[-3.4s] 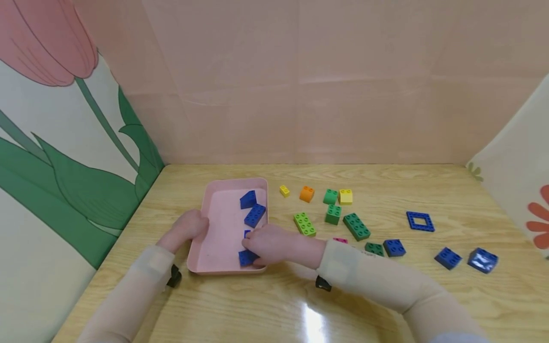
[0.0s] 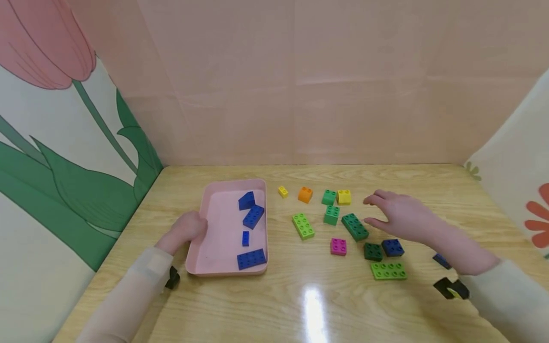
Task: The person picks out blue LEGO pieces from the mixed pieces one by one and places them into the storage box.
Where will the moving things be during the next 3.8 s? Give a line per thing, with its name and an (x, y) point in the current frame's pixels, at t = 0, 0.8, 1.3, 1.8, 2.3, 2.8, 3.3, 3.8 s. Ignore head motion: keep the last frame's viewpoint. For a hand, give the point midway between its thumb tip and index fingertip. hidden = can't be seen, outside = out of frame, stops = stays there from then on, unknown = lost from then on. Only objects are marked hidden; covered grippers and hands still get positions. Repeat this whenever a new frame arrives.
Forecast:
blue LEGO window frame: (418, 221) (418, 221) (418, 221) (418, 221) (417, 221) (417, 221) (412, 203) hidden
right hand: (379, 215) (421, 204) (427, 220) (429, 222) (430, 221) (430, 221) (422, 205) unknown

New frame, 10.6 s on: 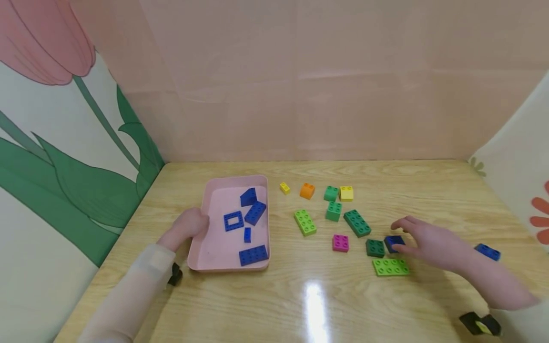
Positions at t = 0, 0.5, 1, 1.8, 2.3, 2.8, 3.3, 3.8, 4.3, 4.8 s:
blue 2x2 LEGO brick: (395, 244) (395, 243) (395, 240) (394, 238) (397, 235) (401, 222) (394, 214) (369, 209) (340, 205) (315, 202)
right hand: (405, 239) (402, 245) (402, 244) (402, 243) (406, 238) (410, 224) (403, 217) (379, 213) (350, 211) (326, 206)

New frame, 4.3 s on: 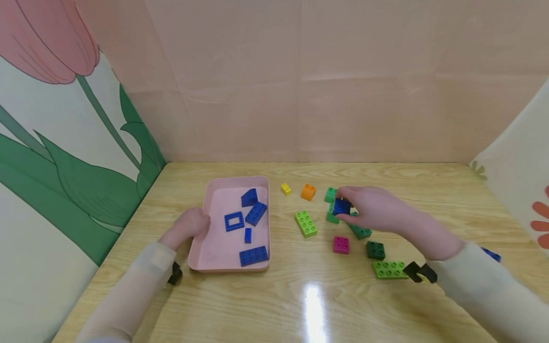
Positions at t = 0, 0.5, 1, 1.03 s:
blue 2x2 LEGO brick: (341, 207) (316, 204) (288, 204) (287, 204)
right hand: (352, 213) (327, 207) (298, 206) (296, 206)

